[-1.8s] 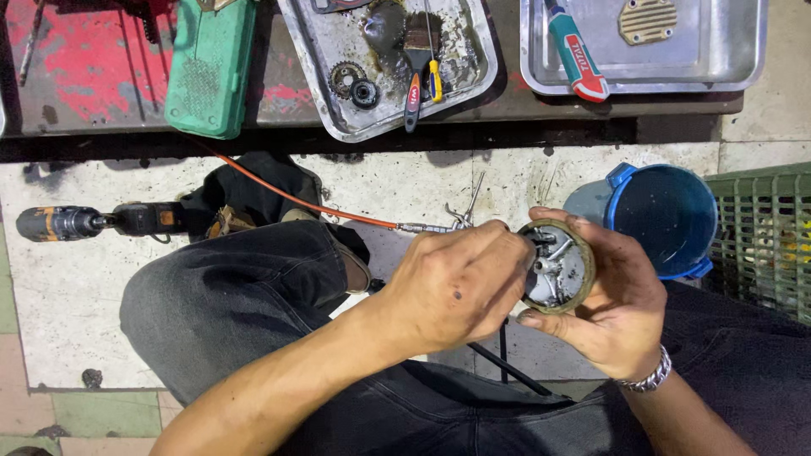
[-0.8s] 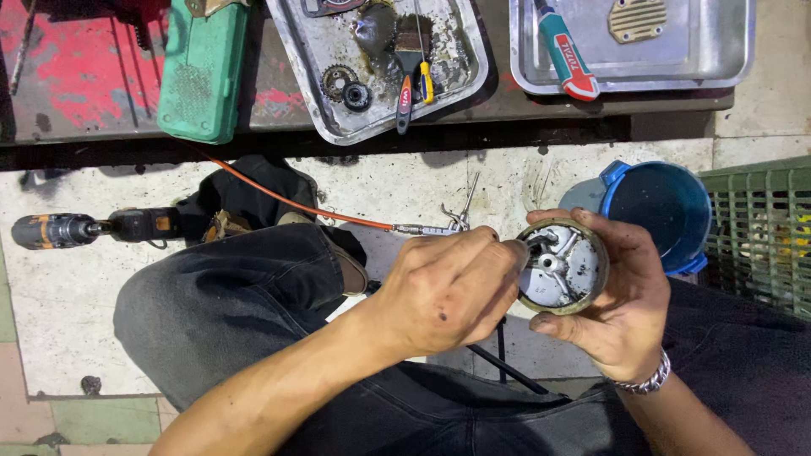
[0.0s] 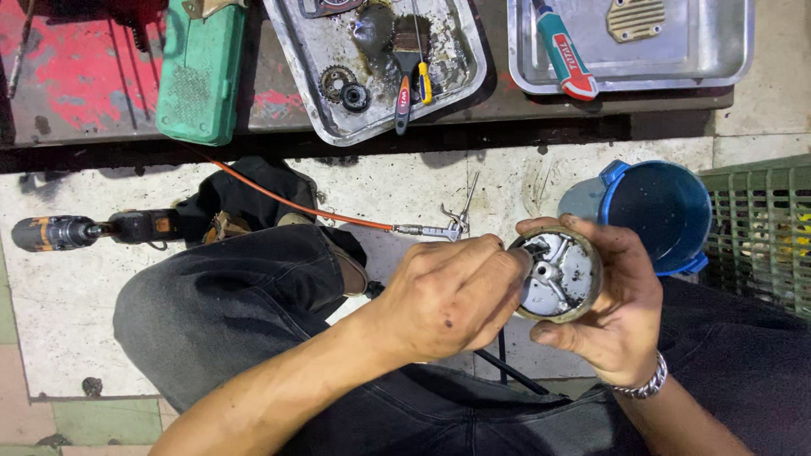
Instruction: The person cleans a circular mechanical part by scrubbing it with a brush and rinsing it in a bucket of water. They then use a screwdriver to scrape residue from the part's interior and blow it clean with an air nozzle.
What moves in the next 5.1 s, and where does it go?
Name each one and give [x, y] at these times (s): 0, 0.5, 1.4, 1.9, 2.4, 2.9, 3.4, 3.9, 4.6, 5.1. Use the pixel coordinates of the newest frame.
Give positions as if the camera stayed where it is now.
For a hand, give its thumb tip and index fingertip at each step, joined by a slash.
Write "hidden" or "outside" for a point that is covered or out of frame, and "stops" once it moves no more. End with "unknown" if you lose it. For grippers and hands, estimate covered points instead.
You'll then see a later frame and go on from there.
round metal rotor housing: [556, 274] [558, 274] [543, 270] [540, 274] [534, 263] [475, 192] [402, 136] [355, 119] [337, 89] [261, 64]
yellow-handled screwdriver: [423, 66] [423, 66] [423, 66] [423, 66] [423, 66] [423, 66] [423, 66] [427, 79] [442, 73] [300, 125]
left hand: [518, 285]/[520, 265] [515, 288]/[515, 268] [511, 302]/[514, 290] [509, 295]/[514, 281] [463, 271]/[463, 259] [325, 57]/[319, 67] [380, 159]/[373, 87] [367, 153]/[344, 85] [351, 122]/[317, 65] [288, 97]/[235, 38]
right hand: [539, 340]/[575, 227] [540, 341]/[577, 229] [531, 329]/[545, 229] [526, 340]/[544, 231] [543, 297]/[529, 209] [513, 188]/[478, 184] [426, 132]/[416, 131] [430, 111]/[446, 94] [447, 117]/[459, 109] [309, 156]/[317, 139]

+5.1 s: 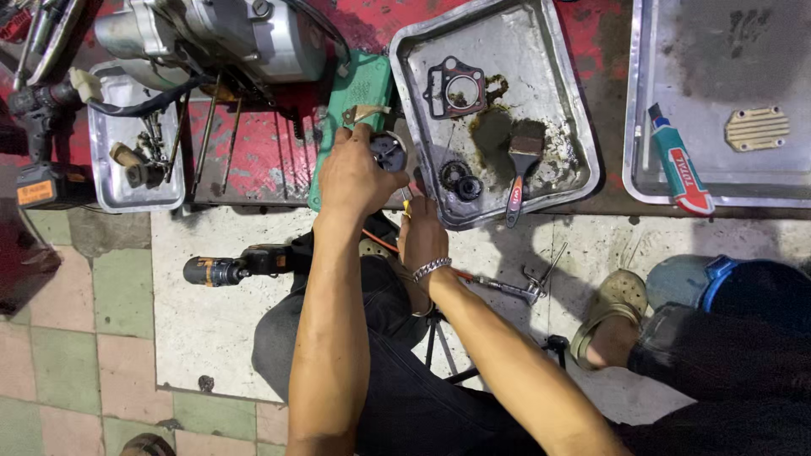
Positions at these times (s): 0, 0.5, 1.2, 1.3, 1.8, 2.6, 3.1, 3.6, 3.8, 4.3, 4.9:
round metal rotor housing: [385, 155] [387, 159] [375, 147] [375, 147] [425, 153] [481, 168] [488, 167] [492, 161] [491, 160] [648, 214] [621, 198]
yellow-handled screwdriver: [407, 199] [400, 200] hidden hidden hidden [430, 209] stops
paintbrush with black and red handle: [521, 171] [521, 171] [521, 171] [521, 171] [524, 152] [537, 148] [503, 127] [506, 130] [505, 133] [658, 208] [650, 190]
left hand: [404, 181]/[367, 134] [406, 187]/[369, 136] [399, 172]/[359, 128] [398, 170]/[358, 125] [438, 185]/[420, 130] [476, 190]/[477, 137] [488, 188]/[483, 139] [494, 185]/[487, 135] [494, 185]/[487, 134] [633, 242]/[632, 207] [607, 231]/[614, 192]
right hand: [406, 219]/[413, 204] [396, 216]/[406, 202] [441, 153]/[458, 150] [435, 151]/[452, 157] [522, 192]/[508, 155] [519, 148]/[520, 141] [498, 145]/[512, 136] [507, 147]/[528, 140] [505, 145]/[519, 135] [620, 191]/[636, 185] [636, 203]/[676, 205]

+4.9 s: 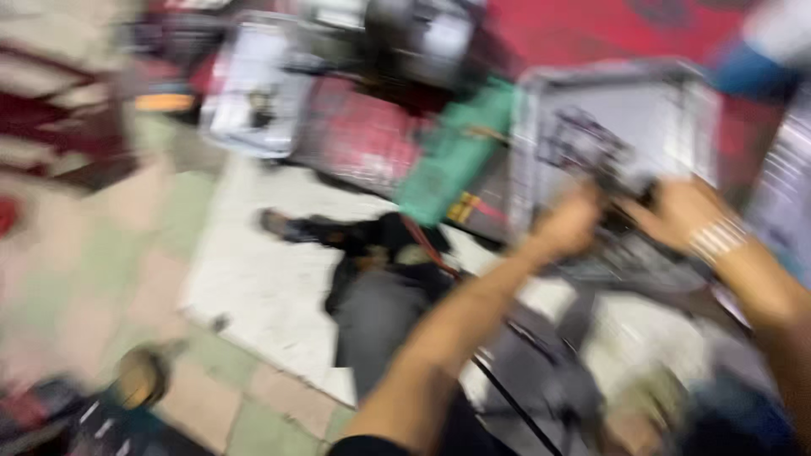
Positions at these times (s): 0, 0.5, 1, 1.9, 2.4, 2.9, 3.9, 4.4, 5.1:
round metal rotor housing: [611, 209] [515, 181] [515, 184] [513, 188] [511, 188] [511, 189] [506, 190] stops
paintbrush with black and red handle: [641, 199] [548, 148] [530, 151] [548, 171] [553, 173] [545, 168] [541, 182] stops
left hand: [596, 239]/[605, 203] [517, 208]/[516, 155] [517, 211]/[518, 159] [510, 214]/[513, 165] [513, 215]/[512, 166] [513, 217]/[513, 167] [514, 217]/[508, 171] [513, 216]/[506, 172] [508, 220]/[505, 170]
right hand: [626, 213]/[662, 218] [543, 164]/[577, 159] [531, 171]/[556, 162] [541, 174]/[552, 178] [541, 170]/[540, 178] [535, 166]/[537, 178] [533, 175]/[534, 182] stops

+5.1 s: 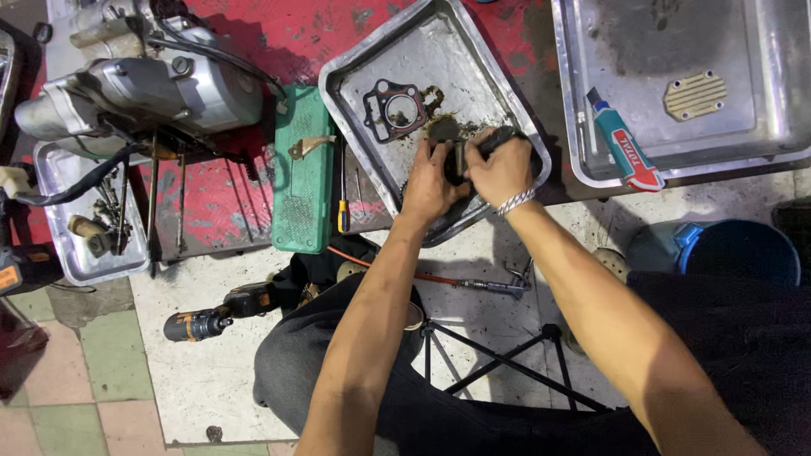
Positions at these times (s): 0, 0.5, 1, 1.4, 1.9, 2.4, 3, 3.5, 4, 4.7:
paintbrush with black and red handle: [484, 146] [485, 143] [485, 143] [490, 144] [475, 144] [526, 141] [492, 143] [495, 140] [479, 135] [473, 134]
right hand: [468, 145]/[471, 150] [470, 143]/[475, 149] [471, 141]/[474, 148] [471, 144]/[473, 150] [461, 146]/[468, 152] [512, 137]/[513, 144] [478, 144]/[482, 144] [483, 142]/[487, 148] [469, 149]/[477, 138] [465, 145]/[461, 134]

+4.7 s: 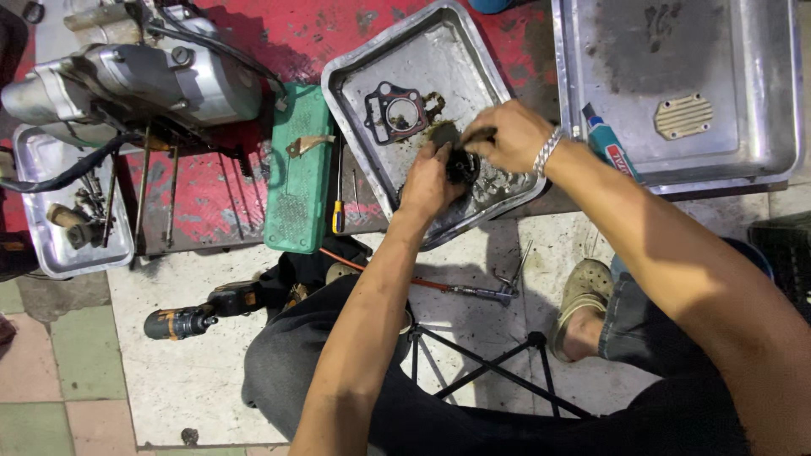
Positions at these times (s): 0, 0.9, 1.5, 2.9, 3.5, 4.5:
paintbrush with black and red handle: [479, 137] [502, 157] [479, 166] [518, 152] [496, 143] [501, 137]
right hand: [471, 146]/[467, 136] [489, 166]/[491, 165] [478, 174]/[480, 167] [504, 152]/[508, 147] [484, 149]/[490, 152] [489, 143]/[493, 140]

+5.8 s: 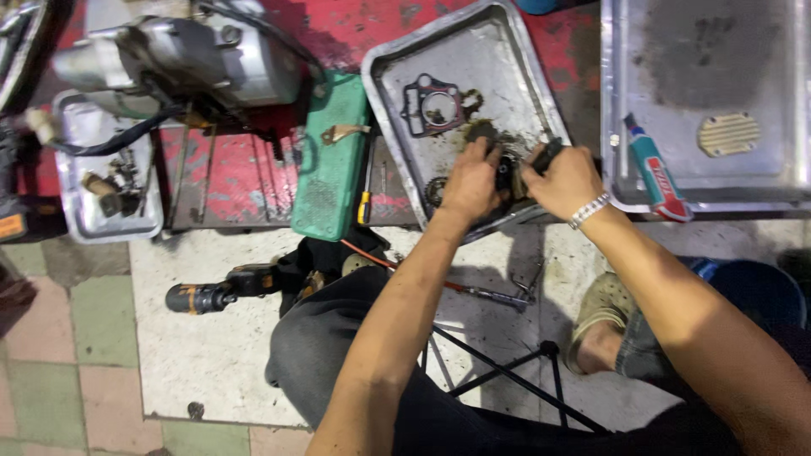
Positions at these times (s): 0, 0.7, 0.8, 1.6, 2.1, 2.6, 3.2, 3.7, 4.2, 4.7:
round metal rotor housing: [502, 172] [503, 168] [502, 168] [504, 170] [503, 175] [505, 174] [519, 178] [520, 181] [522, 180] [526, 177]
paintbrush with black and red handle: [537, 163] [536, 156] [537, 149] [534, 147] [525, 155] [544, 156] [565, 156] [558, 157] stops
left hand: [500, 194]/[495, 146] [509, 188]/[487, 158] [508, 190]/[487, 159] [505, 193]/[495, 149] [505, 197]/[496, 154] [507, 201]/[500, 146] [522, 200]/[511, 153] [518, 202]/[509, 155] [519, 205]/[512, 157] [531, 198]/[518, 157]
right hand: [526, 156]/[538, 168] [527, 147]/[528, 155] [529, 146]/[531, 153] [524, 156]/[527, 154] [519, 175]/[517, 166] [536, 168]/[540, 162] [555, 160]/[557, 154] [546, 161]/[549, 155] [544, 161]/[548, 155] [542, 166]/[556, 162]

